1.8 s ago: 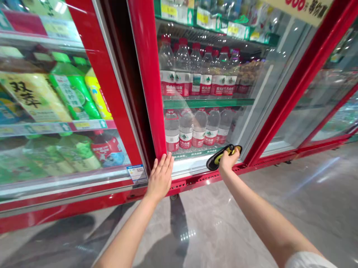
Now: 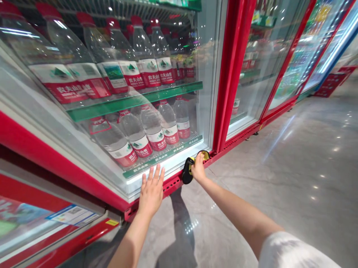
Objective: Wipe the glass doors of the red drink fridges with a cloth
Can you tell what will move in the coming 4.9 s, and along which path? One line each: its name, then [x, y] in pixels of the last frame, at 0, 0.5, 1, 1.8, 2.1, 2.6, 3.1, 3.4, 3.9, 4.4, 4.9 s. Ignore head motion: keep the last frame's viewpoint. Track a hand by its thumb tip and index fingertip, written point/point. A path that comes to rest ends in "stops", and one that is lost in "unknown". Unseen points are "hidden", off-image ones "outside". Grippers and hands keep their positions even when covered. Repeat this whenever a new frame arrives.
yellow and dark gray cleaning cloth: [193, 165] [203, 151] [204, 140] [198, 146] [184, 143] [174, 149] [168, 161] [167, 143] [152, 142] [133, 157] [127, 174]
left hand: [160, 186]/[164, 168] [160, 186]/[164, 168] [162, 183]/[166, 166] [154, 186]/[160, 167] [147, 189]/[154, 169] [138, 195]/[145, 174] [130, 201]/[131, 180] [128, 204]/[129, 184] [117, 210]/[120, 188] [104, 221]/[111, 195] [96, 230]/[105, 202]
right hand: [195, 163]/[201, 150] [205, 148]/[211, 137] [202, 135]/[209, 124] [196, 147]/[195, 134] [182, 151]/[180, 139] [175, 158]/[168, 149] [169, 165]/[161, 160] [162, 153]/[158, 139] [148, 155]/[142, 142] [132, 170]/[122, 160] [123, 189]/[105, 188]

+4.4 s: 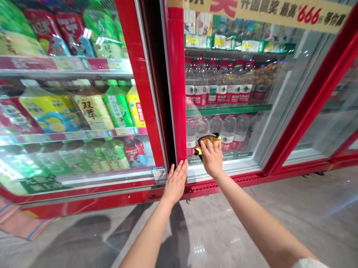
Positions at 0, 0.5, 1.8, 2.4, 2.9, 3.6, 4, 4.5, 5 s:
yellow and dark gray cleaning cloth: [208, 144] [201, 155] [191, 133] [192, 131] [199, 138] [208, 144] [224, 149] [234, 147] [246, 145]
left hand: [180, 180]/[189, 165] [176, 183]/[186, 167] [174, 181]/[183, 167] [171, 176]/[179, 160] [171, 171]/[178, 151] [187, 163]/[193, 145] [192, 164]/[198, 147] [207, 163]/[216, 147] [220, 157]/[230, 141]
right hand: [204, 154]/[200, 144] [196, 164]/[188, 158] [187, 144]/[180, 131] [186, 145]/[177, 132] [193, 150]/[189, 136] [203, 149]/[195, 145] [217, 154]/[218, 143] [232, 147]/[231, 134] [242, 145]/[250, 132]

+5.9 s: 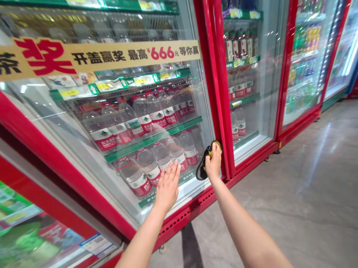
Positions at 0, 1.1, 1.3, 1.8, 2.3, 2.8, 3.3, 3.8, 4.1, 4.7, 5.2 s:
yellow and dark gray cleaning cloth: [208, 159] [206, 143] [199, 148] [187, 150] [174, 158] [157, 170] [151, 178] [135, 190] [124, 181] [124, 187] [101, 181]
right hand: [209, 155]/[213, 142] [207, 148]/[207, 131] [201, 154]/[194, 144] [188, 156]/[179, 148] [174, 166]/[164, 158] [157, 180]/[143, 172] [149, 187]/[133, 181] [130, 201]/[107, 201] [120, 197]/[98, 194] [115, 201]/[93, 206] [93, 199]/[64, 205]

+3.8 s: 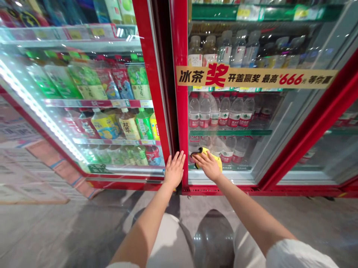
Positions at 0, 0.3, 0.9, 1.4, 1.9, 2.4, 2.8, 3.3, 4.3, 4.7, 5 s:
yellow and dark gray cleaning cloth: [206, 159] [203, 150] [203, 154] [195, 145] [195, 143] [200, 143] [203, 146] [211, 140] [230, 137] [244, 141] [263, 141]
left hand: [182, 169]/[186, 154] [182, 171]/[185, 155] [181, 173]/[185, 157] [181, 174]/[182, 160] [180, 171]/[182, 157] [178, 165]/[181, 149] [183, 160]/[185, 143] [189, 150]/[193, 133] [208, 150]/[215, 134] [215, 151]/[224, 135] [224, 152]/[233, 138]
right hand: [200, 162]/[191, 156] [197, 158]/[189, 150] [196, 159]/[186, 155] [189, 152]/[178, 148] [187, 149]/[178, 147] [193, 147]/[181, 142] [195, 149]/[185, 144] [206, 144]/[198, 134] [230, 143]/[222, 133] [241, 145]/[237, 133] [262, 142]/[267, 129]

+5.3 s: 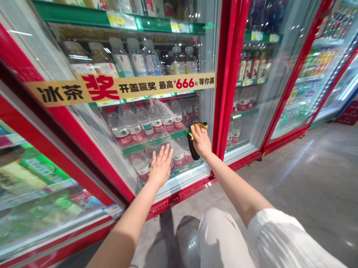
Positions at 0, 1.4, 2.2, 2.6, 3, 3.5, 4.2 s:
yellow and dark gray cleaning cloth: [196, 137] [201, 135] [200, 124] [193, 113] [201, 109] [192, 103] [182, 120]
left hand: [169, 167]/[173, 150] [176, 159]/[181, 142] [163, 154]/[165, 135] [156, 152]/[159, 133] [140, 156]/[144, 136] [129, 155]/[133, 137] [120, 157]/[127, 138]
right hand: [197, 140]/[192, 128] [205, 129]/[212, 120] [197, 122]/[196, 110] [190, 114]/[189, 100] [198, 111]/[200, 96] [190, 107]/[189, 91] [181, 120]/[171, 109]

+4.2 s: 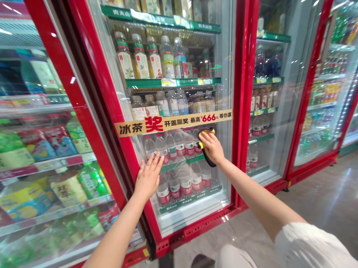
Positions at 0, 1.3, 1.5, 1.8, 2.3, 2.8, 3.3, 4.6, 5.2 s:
yellow and dark gray cleaning cloth: [207, 144] [181, 142] [184, 142] [158, 141] [149, 138] [140, 146] [135, 140] [164, 118] [188, 125]
left hand: [156, 174]/[163, 158] [153, 180]/[160, 163] [152, 180]/[160, 163] [154, 182]/[160, 171] [140, 185]/[144, 170] [137, 190]/[143, 174] [136, 187]/[142, 169] [147, 154]/[143, 134] [171, 149]/[168, 127]
right hand: [206, 144]/[197, 134] [177, 148]/[169, 139] [181, 142]/[171, 133] [155, 147]/[145, 137] [144, 147]/[131, 139] [132, 155]/[118, 152] [122, 151]/[112, 143] [159, 123]/[153, 109] [185, 126]/[180, 115]

